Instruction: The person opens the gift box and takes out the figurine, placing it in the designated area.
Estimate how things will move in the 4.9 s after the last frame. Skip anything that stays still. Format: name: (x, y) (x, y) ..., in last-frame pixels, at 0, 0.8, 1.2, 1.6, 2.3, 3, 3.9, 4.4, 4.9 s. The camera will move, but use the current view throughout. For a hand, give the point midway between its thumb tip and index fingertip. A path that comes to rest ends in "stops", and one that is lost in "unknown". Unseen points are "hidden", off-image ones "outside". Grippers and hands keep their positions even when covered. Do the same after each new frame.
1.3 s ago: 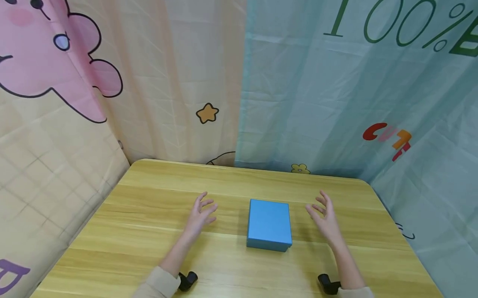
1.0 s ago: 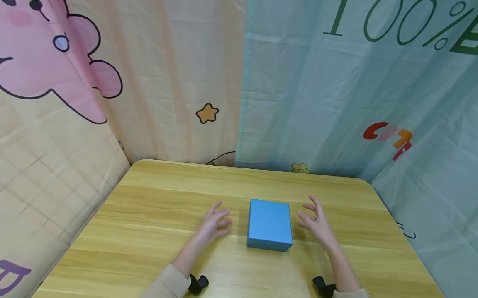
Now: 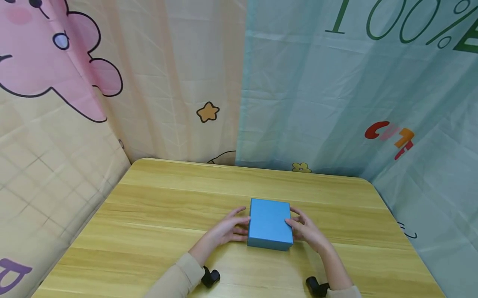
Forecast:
blue gift box lid: (270, 221) (271, 220) (271, 219) (272, 216) (285, 209) (294, 212) (311, 217) (324, 221) (336, 232)
left hand: (246, 214) (250, 215) (250, 214) (251, 210) (262, 207) (271, 204) (287, 208) (302, 213) (313, 222)
right hand: (287, 215) (289, 218) (290, 216) (292, 212) (307, 204) (316, 209) (332, 216) (346, 222) (358, 232)

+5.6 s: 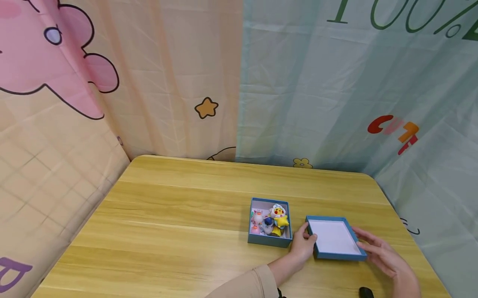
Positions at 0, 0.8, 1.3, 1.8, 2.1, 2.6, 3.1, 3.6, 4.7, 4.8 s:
left hand: (312, 230) (312, 231) (311, 231) (317, 223) (302, 209) (282, 210) (280, 214) stops

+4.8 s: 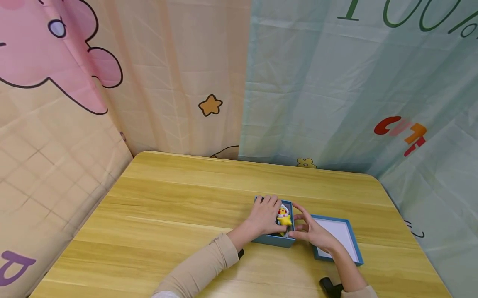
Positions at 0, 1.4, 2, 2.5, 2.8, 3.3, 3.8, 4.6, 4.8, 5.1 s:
yellow duck astronaut figurine with star: (284, 215) (254, 190) (234, 192) (231, 190) stops
left hand: (283, 217) (254, 192) (234, 191) (230, 191) (230, 190) (229, 190) (228, 188) (261, 206) (264, 212) (265, 214)

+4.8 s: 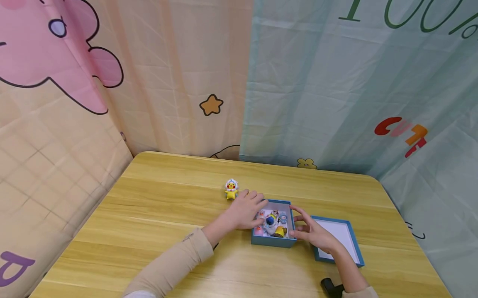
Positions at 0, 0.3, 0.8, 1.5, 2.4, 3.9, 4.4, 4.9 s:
left hand: (265, 212) (266, 214) (266, 215) (264, 214) (259, 200) (212, 189) stops

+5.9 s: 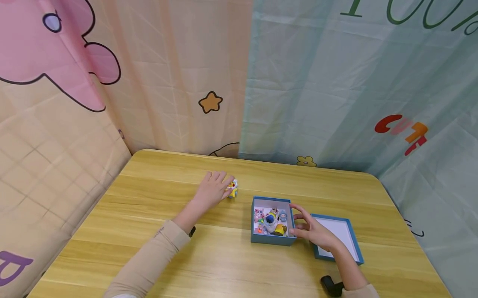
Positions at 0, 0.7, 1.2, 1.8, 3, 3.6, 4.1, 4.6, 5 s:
small pink round figurine: (259, 230) (259, 230) (259, 230) hidden (263, 228) (264, 221) (250, 196) (225, 185) (205, 186)
left hand: (230, 186) (261, 215) (267, 227) (268, 228) (267, 228) (267, 216) (247, 191) (222, 183) (203, 184)

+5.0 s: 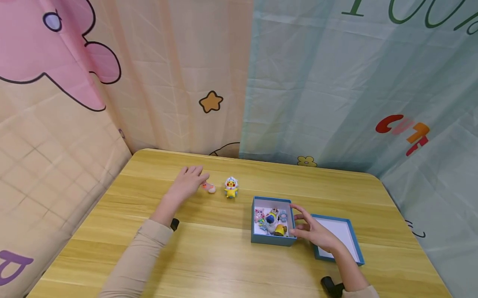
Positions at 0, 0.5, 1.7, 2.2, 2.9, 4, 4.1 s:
small pink round figurine: (205, 185) (196, 190) stops
left hand: (203, 183) (193, 186) (195, 182) (193, 183) (196, 181) (242, 190) (248, 194)

